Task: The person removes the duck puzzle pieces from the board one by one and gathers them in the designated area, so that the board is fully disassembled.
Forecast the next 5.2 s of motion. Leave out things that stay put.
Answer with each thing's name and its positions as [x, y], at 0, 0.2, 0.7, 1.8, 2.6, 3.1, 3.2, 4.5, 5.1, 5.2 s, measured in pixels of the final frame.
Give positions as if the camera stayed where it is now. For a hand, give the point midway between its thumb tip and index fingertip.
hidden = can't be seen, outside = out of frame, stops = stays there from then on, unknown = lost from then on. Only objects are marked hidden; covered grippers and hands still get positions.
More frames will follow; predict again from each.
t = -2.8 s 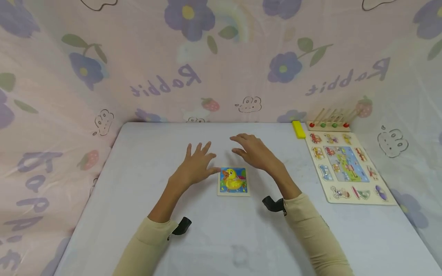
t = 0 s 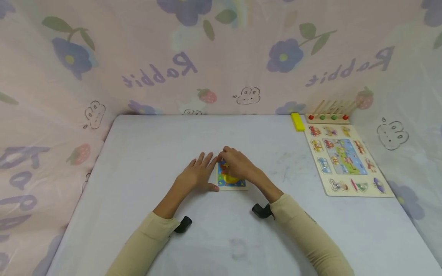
blue corner puzzle piece with duck beak: [222, 166] [222, 164] [222, 164] [248, 140] [258, 150] stops
right hand: [222, 168] [221, 168] [220, 167] [247, 140] [259, 150] stops

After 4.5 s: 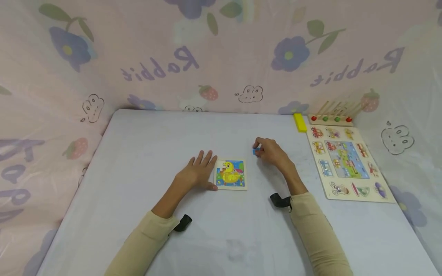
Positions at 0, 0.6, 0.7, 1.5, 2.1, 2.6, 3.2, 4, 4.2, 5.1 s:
duck head puzzle piece: [230, 166] [230, 166] [230, 166] [230, 166] [230, 166] [229, 165] [229, 165] [229, 165] [229, 165] [234, 154]
right hand: [257, 152] [258, 150] [258, 149] [234, 160] [230, 167] [228, 168] [230, 168] [229, 168] [229, 166] [235, 154]

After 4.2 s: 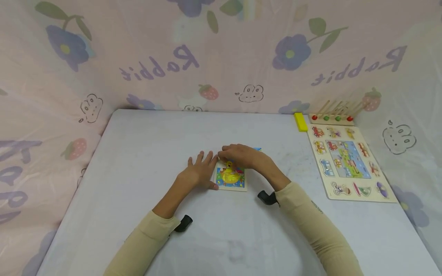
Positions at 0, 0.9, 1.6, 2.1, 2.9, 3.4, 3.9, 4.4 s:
duck head puzzle piece: [230, 165] [234, 154] [270, 148] stops
right hand: [230, 167] [236, 154] [272, 144] [270, 151] [247, 159] [238, 169] [240, 169] [242, 168]

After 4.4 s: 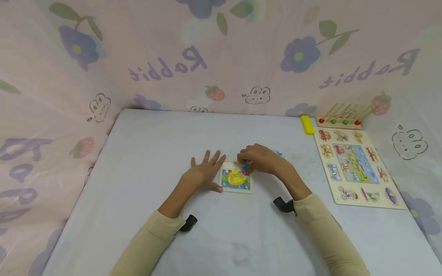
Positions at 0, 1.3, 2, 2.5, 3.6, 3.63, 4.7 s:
blue and green corner puzzle piece: [245, 166] [290, 151] stops
right hand: [247, 170] [292, 148] [289, 156] [289, 156] [235, 172] [234, 173] [232, 179]

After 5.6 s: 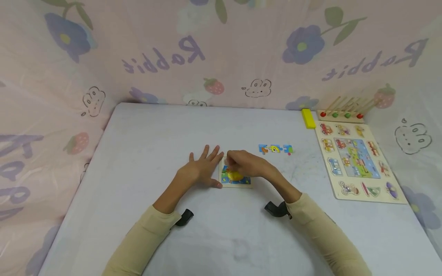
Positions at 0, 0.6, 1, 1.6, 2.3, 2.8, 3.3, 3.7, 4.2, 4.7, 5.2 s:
edge puzzle piece with duck chest: [227, 169] [244, 153] [265, 157] [264, 161] [264, 160] [264, 160] [264, 160] [264, 160] [262, 159] hidden hidden
right hand: [231, 168] [248, 150] [270, 154] [268, 161] [269, 161] [269, 160] [269, 160] [269, 161] [264, 162] [243, 170] [239, 172]

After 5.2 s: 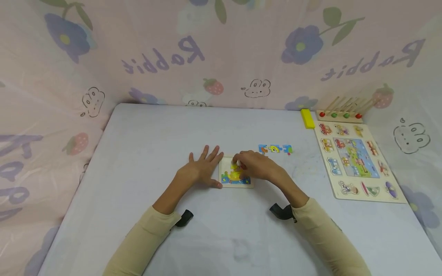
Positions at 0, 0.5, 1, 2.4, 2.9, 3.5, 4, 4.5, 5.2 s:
yellow duck body puzzle piece: [236, 171] [236, 170] [238, 170] [270, 153] [280, 156] [276, 159] [276, 160] [275, 159] hidden
right hand: [238, 172] [238, 171] [241, 170] [274, 146] [285, 152] [282, 157] [280, 162] [280, 160] [256, 167]

